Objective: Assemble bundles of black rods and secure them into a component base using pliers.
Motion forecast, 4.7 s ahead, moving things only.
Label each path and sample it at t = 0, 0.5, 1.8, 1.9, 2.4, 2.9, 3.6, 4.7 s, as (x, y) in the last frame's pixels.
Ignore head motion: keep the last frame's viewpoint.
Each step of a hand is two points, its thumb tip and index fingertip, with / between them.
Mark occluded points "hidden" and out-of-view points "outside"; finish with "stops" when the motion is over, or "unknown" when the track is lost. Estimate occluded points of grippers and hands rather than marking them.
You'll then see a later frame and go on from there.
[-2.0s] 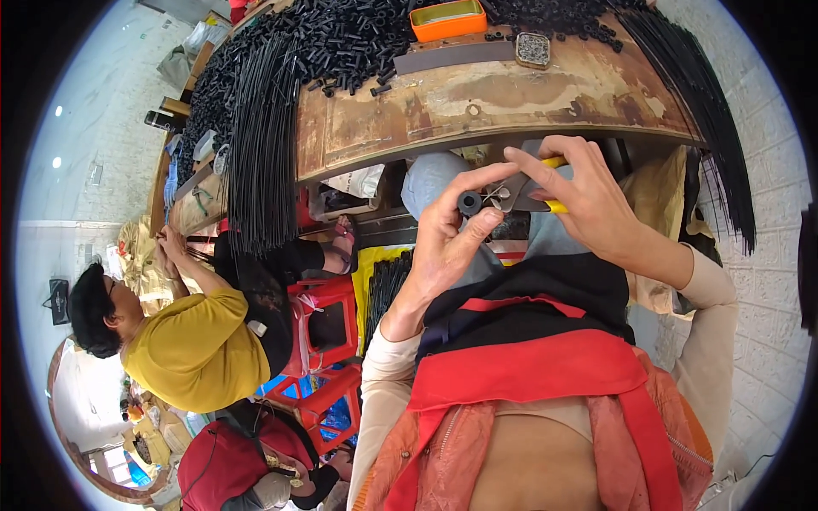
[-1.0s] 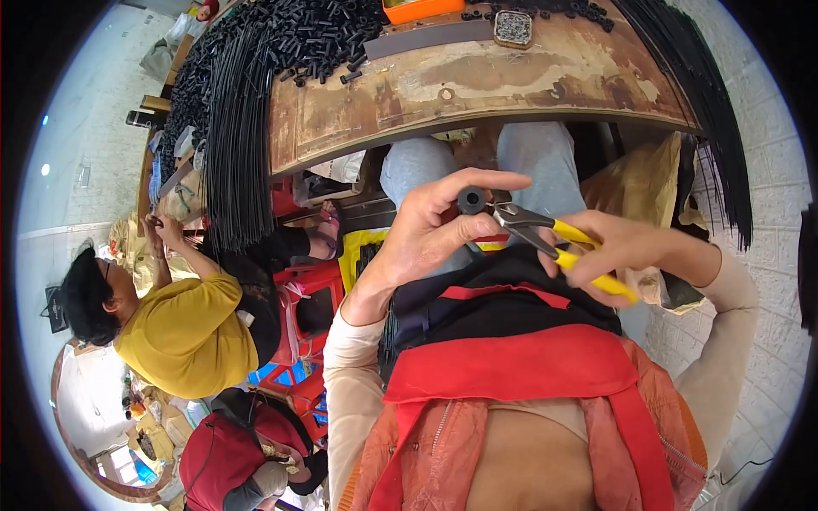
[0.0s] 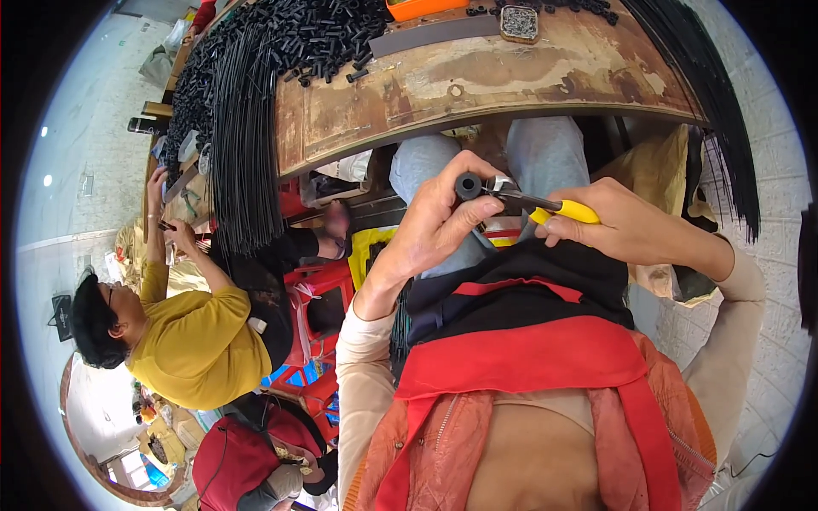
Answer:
yellow-handled pliers: (539, 206) (539, 224) outside outside outside (554, 9) (560, 139) (564, 161)
black rod bundle with round base: (469, 188) (469, 211) (470, 183) (471, 194) (466, 193) (454, 175) (476, 160) (481, 160)
left hand: (497, 200)/(494, 188) (489, 221)/(499, 193) (481, 188)/(498, 180) (485, 201)/(500, 191) (478, 195)/(494, 190) (463, 175)/(488, 163) (465, 160)/(499, 138) (465, 156)/(500, 132)
right hand: (549, 225)/(549, 230) (548, 235)/(557, 235) (517, 9)/(522, 15) (523, 7)/(522, 14) (524, 10)/(533, 18) (533, 16)/(530, 21) (516, 167)/(517, 154) (514, 167)/(510, 148)

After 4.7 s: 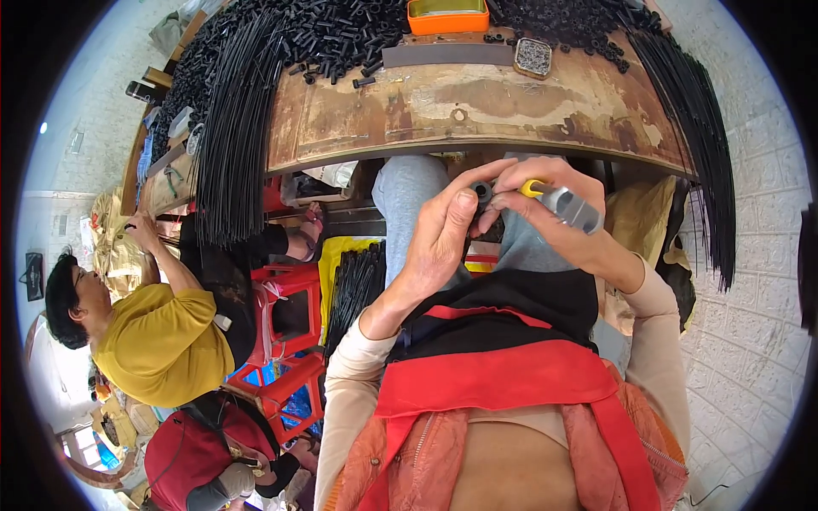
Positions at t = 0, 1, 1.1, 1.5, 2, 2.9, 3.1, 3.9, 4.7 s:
yellow-handled pliers: (556, 202) (521, 211) (527, 214) (518, 229) (554, 224) (622, 91) (603, 90) (612, 112) (612, 112)
black rod bundle with round base: (481, 193) (454, 177) (456, 184) (456, 191) (483, 197) (208, 207) hidden hidden hidden
left hand: (468, 188)/(502, 167) (430, 166)/(472, 183) (432, 171)/(472, 189) (433, 184)/(473, 196) (469, 186)/(507, 199) (62, 201)/(69, 182) (329, 176)/(340, 171) (361, 204)/(359, 190) (371, 208)/(376, 197)
right hand: (510, 204)/(510, 185) (524, 231)/(518, 212) (527, 233)/(527, 231) (527, 251)/(527, 281) (564, 255)/(554, 228) (619, 103)/(629, 90) (610, 100)/(615, 82) (693, 132)/(696, 126) (732, 83)/(733, 91)

